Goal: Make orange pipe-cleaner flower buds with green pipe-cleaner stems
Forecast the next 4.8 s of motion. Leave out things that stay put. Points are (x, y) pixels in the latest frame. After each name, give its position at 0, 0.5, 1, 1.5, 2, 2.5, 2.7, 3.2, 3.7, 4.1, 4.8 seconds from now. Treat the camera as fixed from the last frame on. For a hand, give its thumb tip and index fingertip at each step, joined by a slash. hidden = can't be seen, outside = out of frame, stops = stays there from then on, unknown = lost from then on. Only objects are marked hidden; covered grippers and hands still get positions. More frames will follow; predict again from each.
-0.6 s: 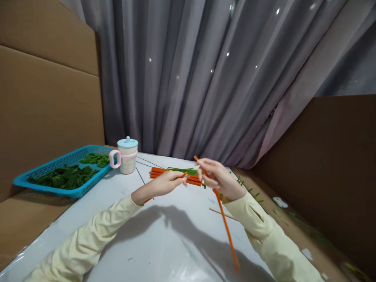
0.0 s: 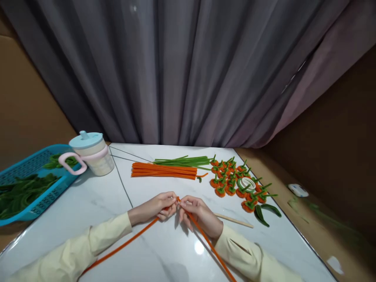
orange pipe cleaner: (134, 237) (140, 231) (139, 231) (141, 234) (157, 226) (153, 230) (151, 232) (152, 233) stops
orange pipe cleaner: (207, 239) (204, 231) (200, 227) (205, 232) (207, 225) (208, 228) (209, 231) (208, 231) (209, 231) (210, 234) (210, 234)
left hand: (180, 199)/(173, 205) (179, 194)/(175, 205) (179, 195)/(173, 206) (181, 194)/(179, 205) (185, 192)/(181, 203) (184, 192)/(183, 202) (184, 192)/(181, 203) stops
right hand: (181, 201)/(181, 208) (181, 197)/(179, 197) (180, 197)/(172, 196) (182, 197)/(174, 194) (187, 195)/(178, 192) (185, 195)/(178, 192) (185, 194)/(179, 192) (185, 195)/(177, 195) (185, 195)/(177, 198) (185, 196)/(177, 196) (185, 196)/(178, 195)

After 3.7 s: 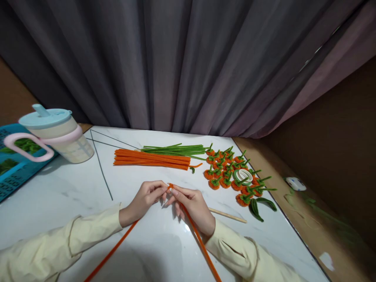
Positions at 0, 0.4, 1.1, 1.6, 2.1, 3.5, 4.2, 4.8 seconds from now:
orange pipe cleaner: (129, 232) (127, 234) (126, 235) (126, 236) (122, 239) (120, 242) (121, 241) (123, 239)
orange pipe cleaner: (197, 233) (198, 236) (199, 237) (198, 239) (202, 241) (206, 243) stops
right hand: (173, 189)/(164, 191) (172, 189)/(164, 188) (173, 189)/(164, 188) (177, 198)/(166, 187) (180, 202)/(170, 186) (179, 200)/(170, 187) (179, 198)/(173, 187) (178, 195)/(173, 192)

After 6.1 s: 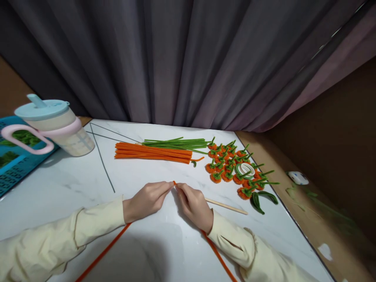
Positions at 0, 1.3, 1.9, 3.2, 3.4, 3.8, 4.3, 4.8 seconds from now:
orange pipe cleaner: (123, 231) (122, 231) (115, 230) (111, 228) (110, 227) (104, 221) (111, 213) (111, 213)
orange pipe cleaner: (207, 237) (210, 239) (210, 236) (215, 232) stops
left hand: (169, 189)/(176, 189) (168, 189)/(175, 185) (167, 189)/(177, 186) (168, 187)/(174, 193) (169, 187)/(170, 192) (172, 189)/(167, 193) (172, 197)/(169, 201) (171, 205)/(167, 208)
right hand: (179, 191)/(174, 191) (180, 191)/(173, 183) (180, 189)/(173, 175) (179, 193)/(171, 187) (178, 194)/(169, 187) (178, 194)/(168, 186) (168, 205)/(168, 180) (166, 213)/(164, 180)

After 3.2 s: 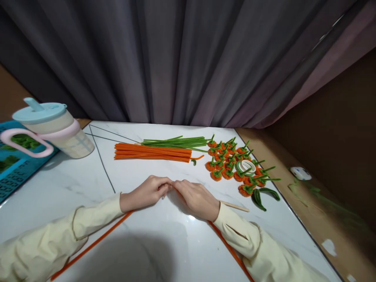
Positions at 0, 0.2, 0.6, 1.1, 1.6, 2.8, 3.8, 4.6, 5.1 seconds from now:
orange pipe cleaner: (112, 229) (111, 227) (104, 222) (111, 214) (111, 213) (109, 210) (107, 213) (117, 199) (122, 193)
orange pipe cleaner: (216, 230) (215, 231) (216, 233) (217, 234) (215, 233) (169, 207) (211, 238) (204, 248) hidden
left hand: (168, 186)/(174, 192) (169, 186)/(170, 191) (172, 188)/(167, 193) (172, 197)/(169, 201) (171, 204)/(167, 208) (165, 205)/(165, 208) (170, 203)/(159, 210) (173, 210)/(159, 224) (169, 231)/(153, 226)
right hand: (178, 192)/(171, 186) (178, 193)/(169, 186) (178, 193)/(168, 185) (168, 205)/(168, 179) (166, 213)/(164, 179) (167, 210)/(165, 182) (173, 208)/(169, 180) (161, 220)/(160, 219) (151, 240)/(180, 236)

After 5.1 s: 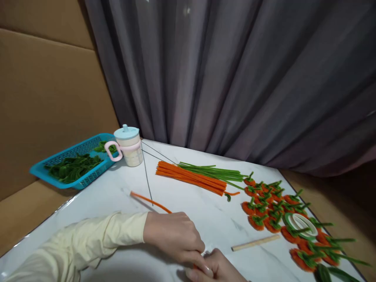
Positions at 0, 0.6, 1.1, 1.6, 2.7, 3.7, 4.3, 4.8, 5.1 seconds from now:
orange pipe cleaner: (163, 208) (176, 208) (178, 210) (170, 208) (173, 220) (174, 212) stops
bundle of green pipe cleaners: (211, 172) (211, 172) (211, 172) (211, 172) (211, 167) (210, 181) (152, 137) (129, 122) (140, 128)
thin rubber band: hidden hidden hidden hidden hidden (184, 218) (184, 206) (143, 170) (139, 172)
short green pipe-cleaner piece: hidden hidden hidden hidden hidden hidden (184, 198) (149, 157) (141, 177)
left hand: (203, 270)/(187, 255) (212, 266)/(192, 260) (211, 268)/(194, 258) (208, 222)/(198, 229) (210, 169)/(209, 165) (202, 190)/(201, 185) (153, 146)/(154, 141) (132, 139)/(140, 133) (141, 143)/(149, 139)
right hand: (187, 270)/outside (191, 265)/outside (186, 262)/outside (188, 266)/outside (195, 275)/outside (193, 232)/(195, 220) (172, 198)/(174, 206) (134, 165)/(140, 158) (152, 173)/(154, 167)

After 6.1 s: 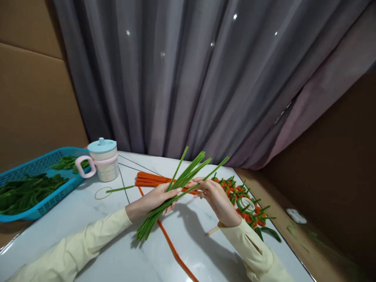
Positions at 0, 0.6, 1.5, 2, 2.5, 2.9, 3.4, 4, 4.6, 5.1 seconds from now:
bundle of green pipe cleaners: (172, 193) (173, 201) (172, 208) (163, 193) (168, 211) (166, 207) (164, 207) (168, 211) (168, 214) (169, 216)
small bunch of green pipe cleaners: hidden (206, 221) (196, 208) (208, 221) (212, 219) (209, 212) (206, 214) stops
left hand: (184, 189)/(180, 195) (188, 194)/(178, 200) (184, 190)/(182, 202) (175, 174)/(174, 186) (190, 198)/(184, 209) (182, 186)/(182, 197) (184, 187)/(182, 200) (187, 195)/(187, 209) (188, 196)/(190, 213) (186, 194)/(190, 211)
right hand: (200, 179)/(195, 180) (191, 184)/(195, 193) (199, 178)/(201, 188) (200, 176)/(203, 189) (195, 184)/(191, 188) (199, 179)/(199, 184) (198, 184)/(198, 188) (196, 181)/(198, 186) (196, 183)/(197, 185) (196, 184)/(204, 190)

